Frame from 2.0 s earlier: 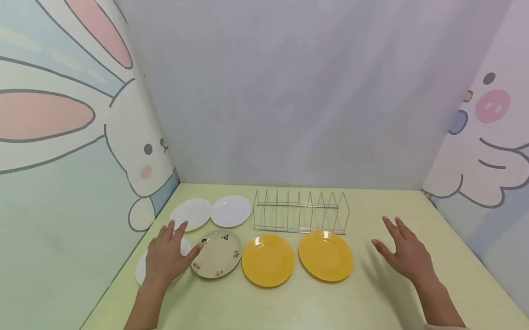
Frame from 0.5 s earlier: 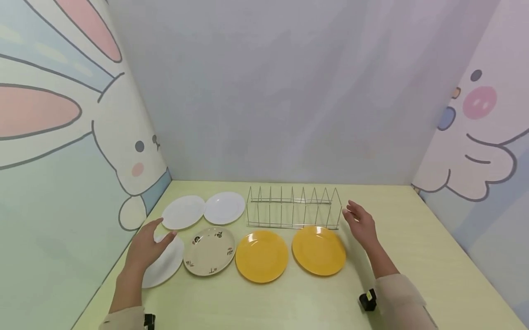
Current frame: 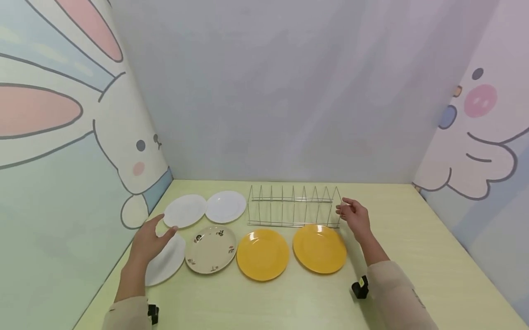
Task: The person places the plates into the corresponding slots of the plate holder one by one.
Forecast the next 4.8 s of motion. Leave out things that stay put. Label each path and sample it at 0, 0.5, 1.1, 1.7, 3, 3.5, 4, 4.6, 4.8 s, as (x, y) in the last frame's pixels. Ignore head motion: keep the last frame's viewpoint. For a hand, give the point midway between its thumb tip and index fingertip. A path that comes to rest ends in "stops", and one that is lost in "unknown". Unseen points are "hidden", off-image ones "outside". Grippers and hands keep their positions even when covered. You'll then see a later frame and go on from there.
small white plate: (185, 211) (185, 211) (185, 211) (185, 211) (185, 212) (185, 211) (180, 204) (179, 201) (180, 198)
left hand: (164, 224) (167, 220) (165, 214) (164, 214) (164, 222) (162, 216) (157, 208) stops

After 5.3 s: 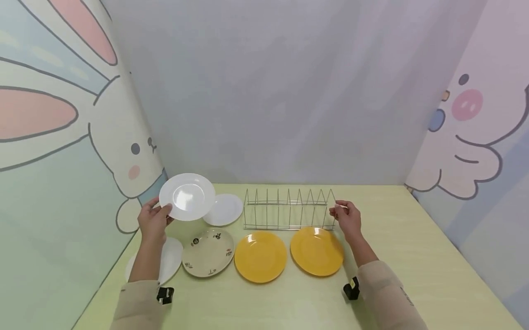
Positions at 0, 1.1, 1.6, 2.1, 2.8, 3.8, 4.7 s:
small white plate: (187, 196) (220, 190) (228, 189) (236, 187) (241, 191) (250, 200) (250, 202)
left hand: (161, 202) (197, 197) (206, 197) (219, 196) (231, 199) (246, 209) (238, 207)

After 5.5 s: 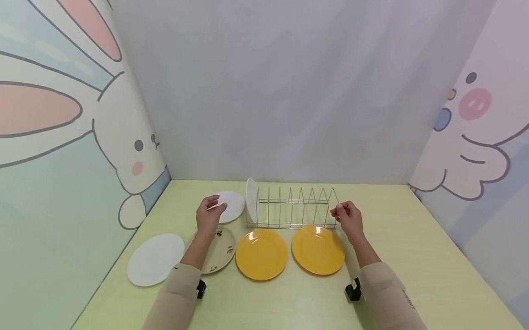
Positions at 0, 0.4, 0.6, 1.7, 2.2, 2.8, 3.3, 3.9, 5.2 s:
small white plate: (227, 206) (227, 206) (227, 206) (227, 206) (224, 207) (221, 204) (215, 193) (219, 189) (237, 177)
left hand: (221, 202) (214, 201) (211, 201) (202, 207) (203, 212) (202, 208) (196, 202) (198, 197) (220, 184)

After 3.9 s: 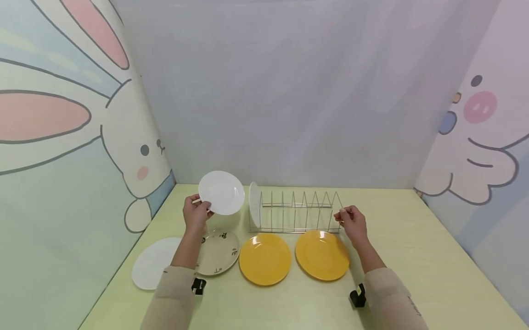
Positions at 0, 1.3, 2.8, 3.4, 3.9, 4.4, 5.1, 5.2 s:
small white plate: (222, 192) (239, 181) (260, 196) (263, 203) stops
left hand: (202, 200) (223, 188) (252, 202) (258, 210) (261, 215) (262, 216) (257, 226) (255, 227)

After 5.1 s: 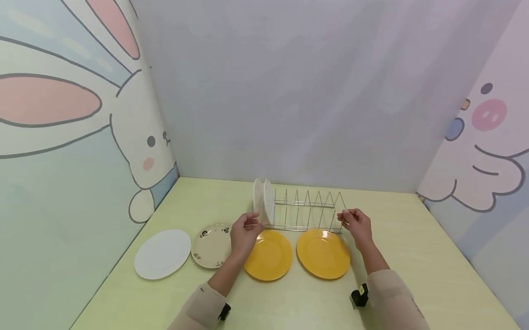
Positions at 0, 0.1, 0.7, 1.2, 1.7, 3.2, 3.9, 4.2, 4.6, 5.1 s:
left hand: (260, 222) (258, 222) (237, 224) (216, 225) (200, 224) (153, 241) (137, 249) (134, 254) (134, 260) (131, 254)

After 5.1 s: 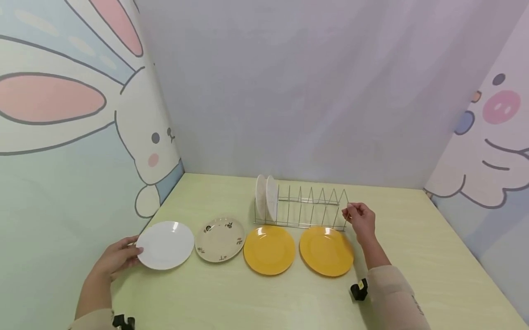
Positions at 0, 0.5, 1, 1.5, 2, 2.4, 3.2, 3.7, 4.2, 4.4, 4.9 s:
larger white plate: (165, 245) (163, 238) (166, 233) (179, 225) (192, 217) (201, 210) (232, 201) (246, 195) (249, 191) (252, 190) (261, 186)
left hand: (137, 248) (137, 243) (138, 241) (152, 232) (167, 225) (177, 220) (208, 209) (224, 203) (229, 199) (233, 197) (245, 192)

